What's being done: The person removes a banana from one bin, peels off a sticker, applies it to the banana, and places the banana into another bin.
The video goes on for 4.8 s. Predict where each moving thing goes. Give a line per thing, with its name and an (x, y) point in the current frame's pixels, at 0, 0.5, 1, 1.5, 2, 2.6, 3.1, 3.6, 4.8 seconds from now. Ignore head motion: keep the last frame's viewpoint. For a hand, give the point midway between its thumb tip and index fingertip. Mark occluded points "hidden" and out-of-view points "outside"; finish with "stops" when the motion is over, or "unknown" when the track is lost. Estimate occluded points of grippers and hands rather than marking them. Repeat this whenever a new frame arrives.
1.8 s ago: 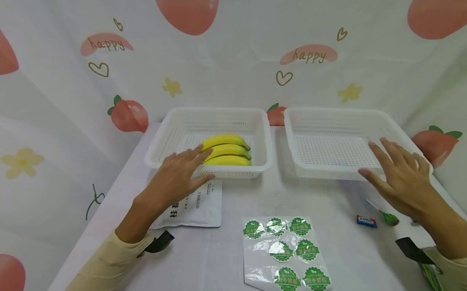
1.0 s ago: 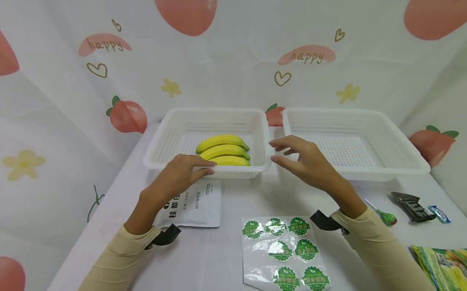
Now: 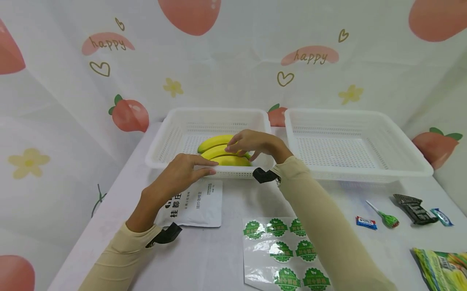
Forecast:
yellow banana: (229, 161) (227, 161) (226, 154) (239, 137) (272, 169) (280, 194) (278, 192) stops
left hand: (213, 170) (213, 170) (213, 170) (213, 170) (213, 170) (213, 170) (223, 175) (250, 225) (252, 225)
right hand: (224, 151) (228, 160) (231, 155) (252, 141) (283, 174) (288, 196) (286, 194) (285, 193) (260, 229)

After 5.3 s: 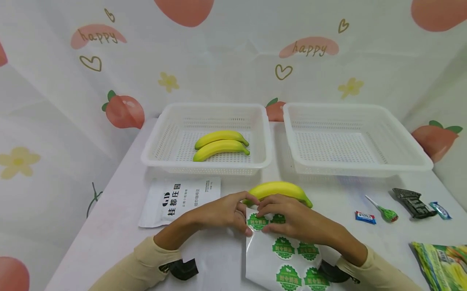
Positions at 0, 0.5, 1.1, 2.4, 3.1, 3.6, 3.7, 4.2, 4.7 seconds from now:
yellow banana: (280, 189) (280, 189) (280, 189) (278, 192) (277, 192) (277, 195) (277, 196) (277, 196) (280, 198)
round green sticker: (258, 221) (262, 211) (265, 204) (276, 189) (275, 192) (273, 196) stops
left hand: (254, 220) (254, 230) (255, 211) (266, 194) (267, 195) (270, 198) (270, 198) (271, 200) (277, 191)
right hand: (259, 228) (270, 217) (270, 204) (282, 188) (274, 194) (272, 199) (275, 199) (275, 201) (282, 202)

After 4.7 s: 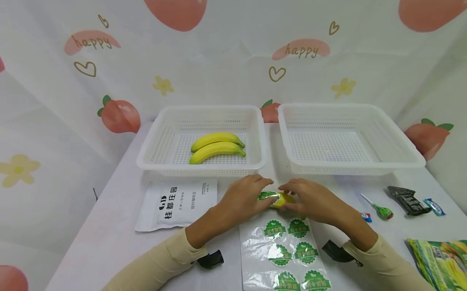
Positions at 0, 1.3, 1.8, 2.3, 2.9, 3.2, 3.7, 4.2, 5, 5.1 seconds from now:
yellow banana: (275, 199) (339, 150) (332, 134) (325, 149) (323, 158) stops
round green sticker: (269, 196) (348, 149) (334, 132) (326, 146) (321, 155) stops
left hand: (273, 192) (296, 162) (296, 163) (297, 163) (298, 164) (298, 165) (298, 169) (268, 185) (222, 169) (222, 169)
right hand: (278, 202) (356, 153) (344, 137) (338, 152) (336, 157) (332, 153) (317, 161) (314, 167) (305, 161) (295, 156)

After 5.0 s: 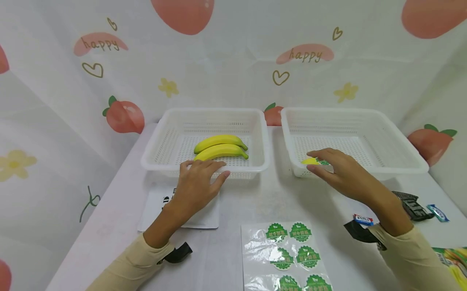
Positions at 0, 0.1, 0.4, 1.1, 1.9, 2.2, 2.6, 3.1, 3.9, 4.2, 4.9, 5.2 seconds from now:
yellow banana: (221, 150) (221, 150) (221, 150) (221, 150) (220, 150) (219, 153) (217, 160) (216, 156) (236, 145) (261, 166) (275, 193) (275, 191)
left hand: (224, 170) (224, 170) (224, 170) (224, 169) (224, 170) (224, 170) (224, 170) (223, 170) (224, 170) (223, 170) (227, 170) (258, 214)
right hand: (307, 163) (298, 159) (263, 147) (220, 136) (224, 144) (223, 150) (223, 163) (223, 159) (262, 153) (281, 174) (290, 196) (288, 196)

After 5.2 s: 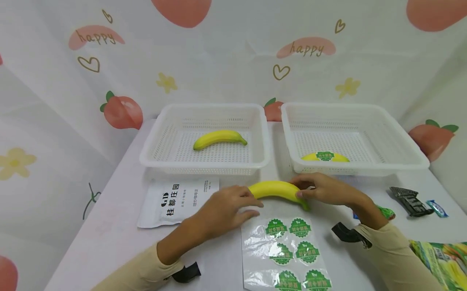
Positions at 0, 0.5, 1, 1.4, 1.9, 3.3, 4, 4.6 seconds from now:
round green sticker: (276, 228) (276, 228) (276, 228) (279, 223) (275, 214) (270, 210) (271, 203) (274, 186)
white sticker sheet: (282, 255) (282, 255) (277, 254) (279, 250) (276, 241) (280, 247) stops
left hand: (258, 211) (258, 232) (257, 228) (261, 219) (257, 210) (261, 219) (261, 208) (267, 187)
right hand: (289, 193) (289, 190) (279, 202) (274, 219) (272, 219) (276, 215) (279, 201) (281, 186)

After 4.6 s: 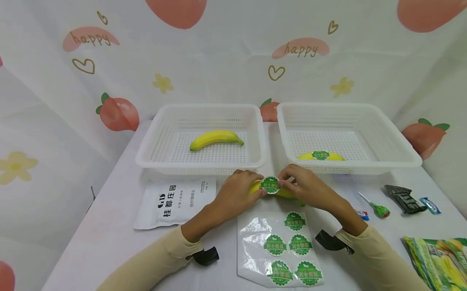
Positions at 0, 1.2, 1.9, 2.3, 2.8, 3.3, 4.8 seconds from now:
yellow banana: (271, 188) (271, 189) (270, 190) (271, 192) (271, 193) (271, 192) (282, 193)
left hand: (264, 187) (263, 190) (263, 192) (261, 193) (264, 195) (260, 196) (294, 167)
right hand: (278, 185) (270, 190) (266, 193) (269, 195) (268, 197) (269, 196) (265, 191)

